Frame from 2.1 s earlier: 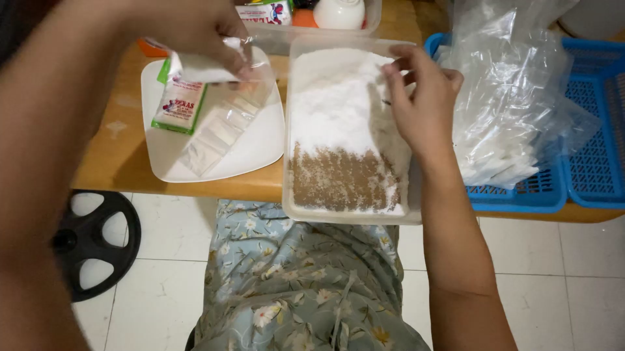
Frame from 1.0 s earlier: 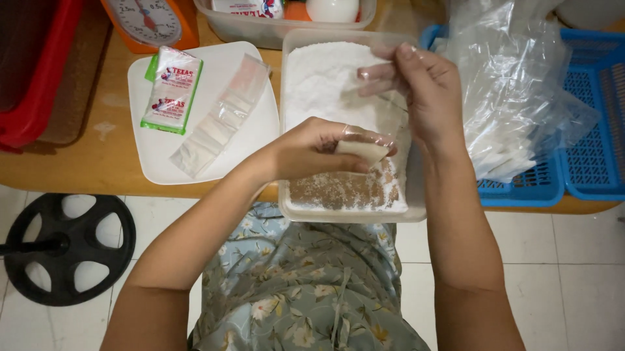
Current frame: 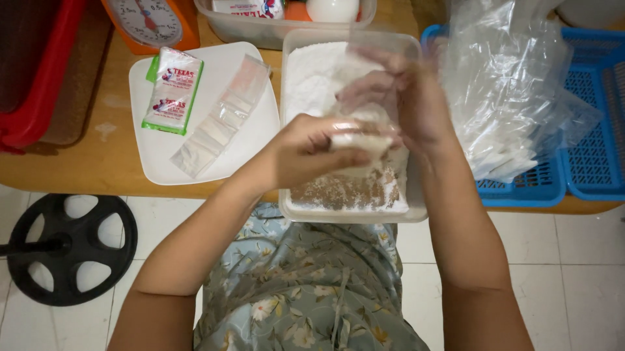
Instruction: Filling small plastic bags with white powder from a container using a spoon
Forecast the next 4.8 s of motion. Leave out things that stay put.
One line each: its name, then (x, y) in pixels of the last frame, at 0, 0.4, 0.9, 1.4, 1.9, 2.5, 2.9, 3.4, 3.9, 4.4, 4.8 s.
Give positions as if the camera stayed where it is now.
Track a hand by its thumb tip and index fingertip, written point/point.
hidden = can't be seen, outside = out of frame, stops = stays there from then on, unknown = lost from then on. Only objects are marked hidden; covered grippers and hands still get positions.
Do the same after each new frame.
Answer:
small clear plastic bag of white powder: (363, 137) (335, 95) (334, 93) (334, 95) (332, 99) (334, 95) (343, 94) (334, 86) (330, 89) (334, 105) (362, 145)
left hand: (365, 156)/(383, 138) (346, 92)/(357, 69) (344, 114)/(341, 69) (340, 103)/(348, 62) (345, 98)/(346, 89) (338, 85)/(337, 92) (348, 112)/(346, 95) (338, 97)/(346, 80) (336, 103)/(341, 80) (335, 113)/(343, 99) (364, 160)/(373, 152)
right hand: (404, 52)/(352, 49) (330, 143)/(324, 135) (329, 126)/(331, 140) (349, 106)/(342, 126) (349, 97)/(344, 131) (326, 141)/(329, 144) (334, 127)/(339, 146) (330, 129)/(327, 130) (338, 115)/(334, 141) (386, 94)/(329, 86) (399, 62)/(364, 40)

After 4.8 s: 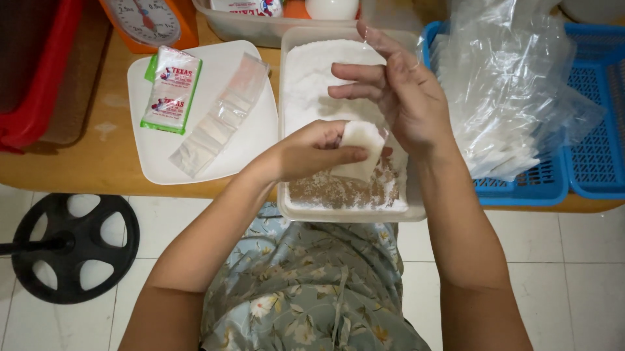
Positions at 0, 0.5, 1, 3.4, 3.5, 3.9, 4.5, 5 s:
small clear plastic bag of white powder: (361, 142) (358, 135) (355, 122) (299, 78) (290, 73) (288, 94) (353, 133) (360, 131)
left hand: (363, 158)/(372, 150) (362, 149)/(348, 159) (362, 133)/(354, 148) unknown
right hand: (399, 58)/(364, 36) (378, 59)/(343, 51) (406, 49)/(365, 27) (338, 104)/(343, 99) (346, 98)/(353, 81) (412, 81)/(392, 20) (428, 55)/(420, 36) (376, 79)/(362, 65)

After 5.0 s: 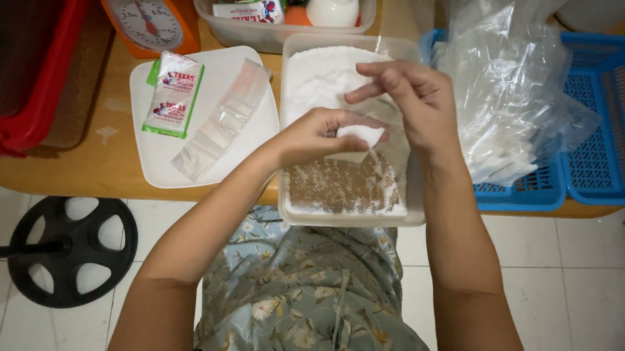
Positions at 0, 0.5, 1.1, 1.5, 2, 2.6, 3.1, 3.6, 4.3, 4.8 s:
small clear plastic bag of white powder: (361, 133) (375, 141) (371, 142) (374, 149) (345, 97) (343, 97) (340, 96) (336, 101) (342, 99) (343, 99)
left hand: (366, 149)/(378, 128) (372, 165)/(393, 138) (373, 174)/(392, 135) (371, 186)/(391, 148) (326, 65)/(363, 93) (349, 116)/(350, 71) (349, 112)/(349, 86) (349, 109)/(346, 92) (349, 91)/(358, 84) (345, 106)/(355, 84)
right hand: (377, 80)/(363, 67) (386, 65)/(360, 59) (362, 77)/(342, 85) (381, 69)/(349, 70) (337, 146)/(327, 131) (339, 131)/(342, 149) (349, 107)/(344, 140) (357, 97)/(357, 139) (328, 135)/(335, 153) (354, 109)/(344, 138)

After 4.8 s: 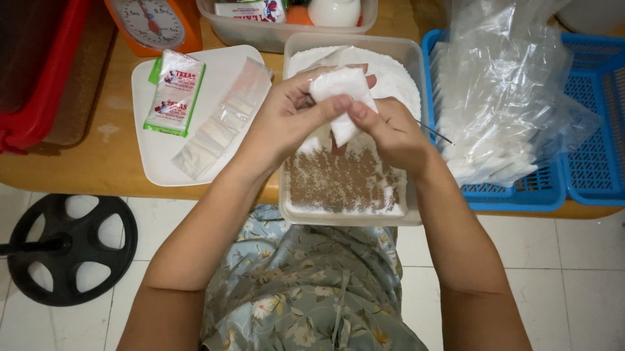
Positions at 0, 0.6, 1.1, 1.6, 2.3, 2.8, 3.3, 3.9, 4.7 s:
small clear plastic bag of white powder: (345, 98) (348, 96) (348, 96) (344, 93) (340, 88) (348, 123) (358, 123) (359, 127) (359, 121)
left hand: (348, 104)/(357, 83) (346, 99)/(357, 85) (349, 93)/(364, 89) (336, 69)/(351, 90) (345, 84)/(360, 66) (356, 122)/(366, 111) (361, 145)/(366, 127) (363, 142)/(364, 131) (360, 144)/(360, 135)
right hand: (356, 108)/(346, 137) (361, 99)/(353, 124) (361, 90)/(339, 128) (338, 123)/(327, 122) (348, 112)/(328, 116) (377, 98)/(328, 84) (381, 74)/(346, 62) (412, 71)/(362, 57) (399, 60)/(353, 57)

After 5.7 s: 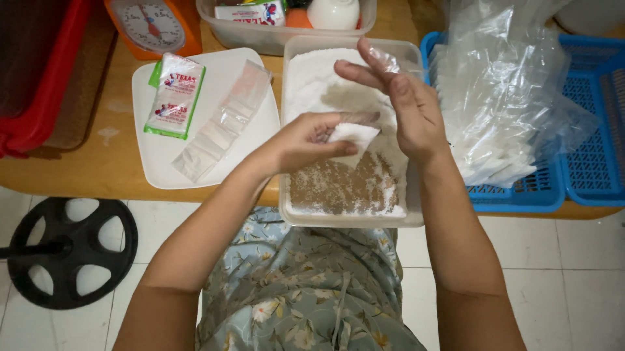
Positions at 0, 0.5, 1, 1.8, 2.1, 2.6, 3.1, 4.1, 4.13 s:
small clear plastic bag of white powder: (354, 135) (364, 142) (362, 140) (357, 130) (357, 133) (362, 136) (358, 136) (454, 148) (475, 145)
left hand: (359, 149)/(374, 119) (363, 164)/(381, 134) (361, 167)/(381, 129) (356, 139)/(363, 138) (361, 142)/(375, 131) (360, 148)/(369, 146) (357, 149)/(372, 131) (430, 166)/(451, 134) (433, 172)/(458, 127)
right hand: (395, 82)/(361, 52) (383, 70)/(354, 53) (363, 82)/(330, 80) (377, 84)/(349, 74) (385, 83)/(352, 74) (375, 78)/(346, 69) (357, 87)/(331, 89) (534, 113)/(516, 100) (568, 113)/(546, 97)

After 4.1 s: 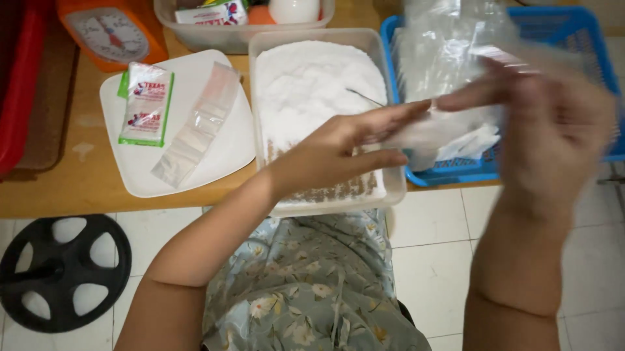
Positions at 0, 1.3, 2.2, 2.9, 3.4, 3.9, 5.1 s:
small clear plastic bag of white powder: (439, 127) (462, 138) hidden hidden hidden hidden hidden
empty narrow clear plastic bag: hidden (204, 120) (206, 109) (205, 128) (220, 153) (202, 144) (299, 172)
left hand: (401, 158)/(421, 110) (317, 162)/(323, 132) (209, 128)/(193, 112) (191, 130)/(180, 114) (251, 165)/(221, 114) (180, 128)/(179, 124) (296, 173)/(293, 174)
right hand: (522, 85)/(501, 72) (501, 120)/(499, 118) (533, 34)/(548, 40) (244, 186)/(233, 108) (282, 104)/(271, 96) (259, 191)/(249, 160) (303, 144)/(310, 163)

